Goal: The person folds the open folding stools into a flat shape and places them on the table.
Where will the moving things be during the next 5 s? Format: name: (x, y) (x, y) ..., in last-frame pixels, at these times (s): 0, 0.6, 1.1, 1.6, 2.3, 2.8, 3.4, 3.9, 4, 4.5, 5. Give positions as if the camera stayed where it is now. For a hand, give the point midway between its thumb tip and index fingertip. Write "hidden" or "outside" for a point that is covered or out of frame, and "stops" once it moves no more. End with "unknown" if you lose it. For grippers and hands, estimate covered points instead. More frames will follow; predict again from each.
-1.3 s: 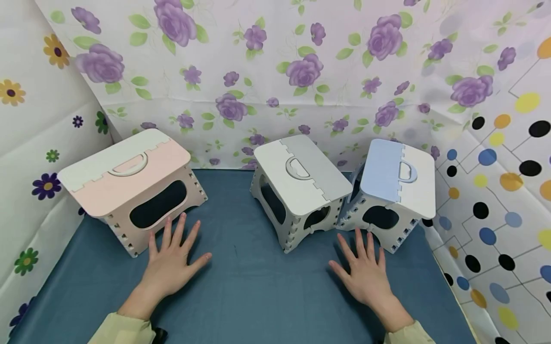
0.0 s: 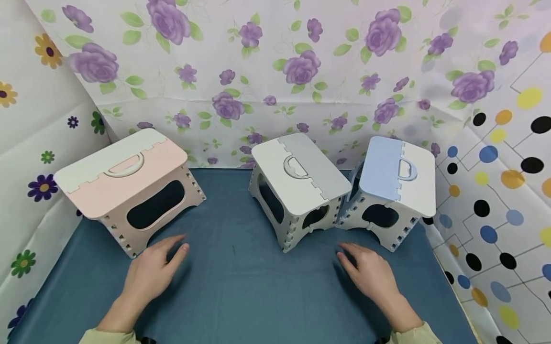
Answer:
pink and white folding stool: (131, 189) (131, 189) (131, 189) (131, 189) (129, 187) (129, 187) (139, 193) (147, 200) (146, 201) (153, 205) (159, 208)
left hand: (187, 237) (165, 237) (128, 243) (109, 228) (125, 220) (126, 220) (126, 226) (124, 230) (125, 230) (133, 231) (138, 231)
right hand: (333, 247) (337, 248) (340, 246) (340, 246) (339, 250) (337, 251) (325, 255) (302, 260) (298, 260) (284, 258) (273, 260)

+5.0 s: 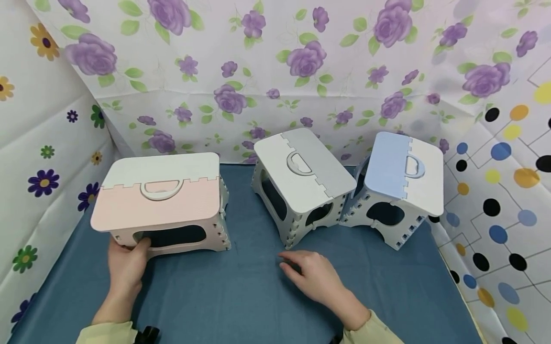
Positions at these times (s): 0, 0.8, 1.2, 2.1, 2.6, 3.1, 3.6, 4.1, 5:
pink and white folding stool: (160, 204) (166, 206) (174, 209) (182, 213) stops
left hand: (139, 227) (144, 230) (150, 232) (157, 235) stops
right hand: (275, 257) (246, 255) (244, 252) (231, 241) (230, 245) (227, 240) (225, 239) (226, 239) (230, 235)

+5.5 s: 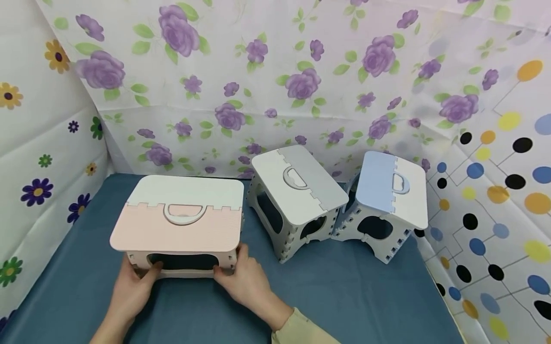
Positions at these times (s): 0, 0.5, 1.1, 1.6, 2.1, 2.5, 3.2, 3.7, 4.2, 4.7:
left hand: (152, 248) (153, 250) (156, 250) (157, 257) (158, 258) stops

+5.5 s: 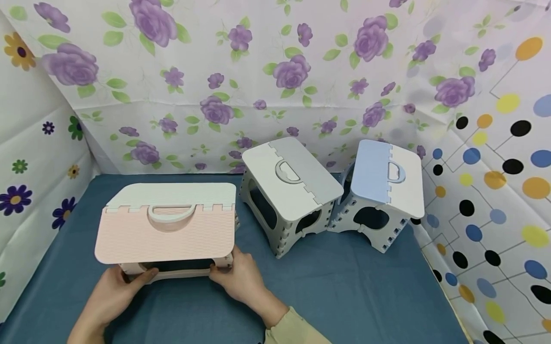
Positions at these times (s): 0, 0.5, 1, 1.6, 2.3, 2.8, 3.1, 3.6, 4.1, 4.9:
pink and white folding stool: (169, 230) (168, 231) (167, 233) (167, 234) (166, 235) (165, 237) stops
right hand: (214, 253) (213, 254) (212, 254) (212, 254) (213, 254) (212, 254) (212, 254) (212, 253) (211, 253) (230, 248)

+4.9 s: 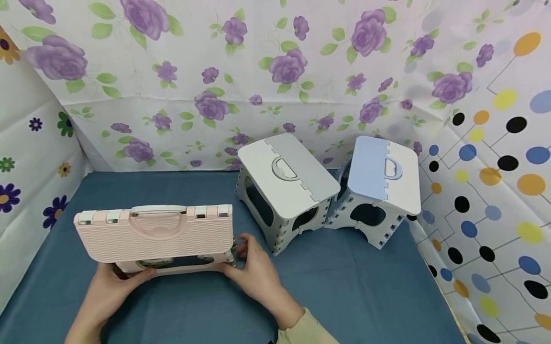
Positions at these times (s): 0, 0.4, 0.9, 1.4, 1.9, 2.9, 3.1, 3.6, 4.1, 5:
pink and white folding stool: (158, 239) (158, 239) (157, 239) (157, 237) (158, 236) (158, 235) (158, 237) (161, 237) (162, 227) (165, 225)
left hand: (149, 250) (151, 253) (151, 255) (149, 260) (150, 260) (149, 259) (148, 262) (152, 260) (148, 255) (119, 249)
right hand: (227, 246) (221, 244) (221, 250) (223, 254) (224, 257) (224, 257) (223, 257) (225, 257) (224, 254) (200, 266)

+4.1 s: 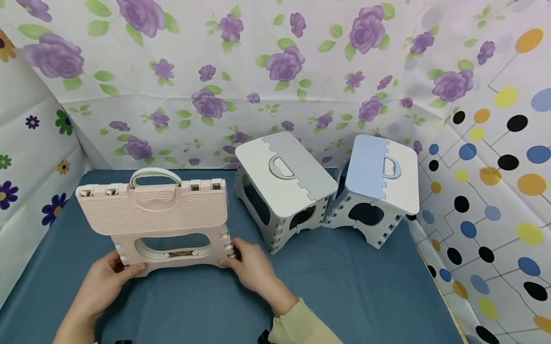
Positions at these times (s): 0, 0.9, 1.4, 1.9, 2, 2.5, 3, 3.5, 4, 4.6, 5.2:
pink and white folding stool: (158, 225) (162, 222) (143, 225) (123, 222) stops
left hand: (146, 253) (116, 246) (94, 241) (69, 237) (67, 237) (63, 236) (65, 237) (74, 227) (109, 217) (138, 213) (148, 213)
right hand: (221, 253) (197, 264) (179, 260) (162, 255) (160, 256) (158, 249) (164, 247) (198, 259) (268, 245) (323, 205) (316, 200)

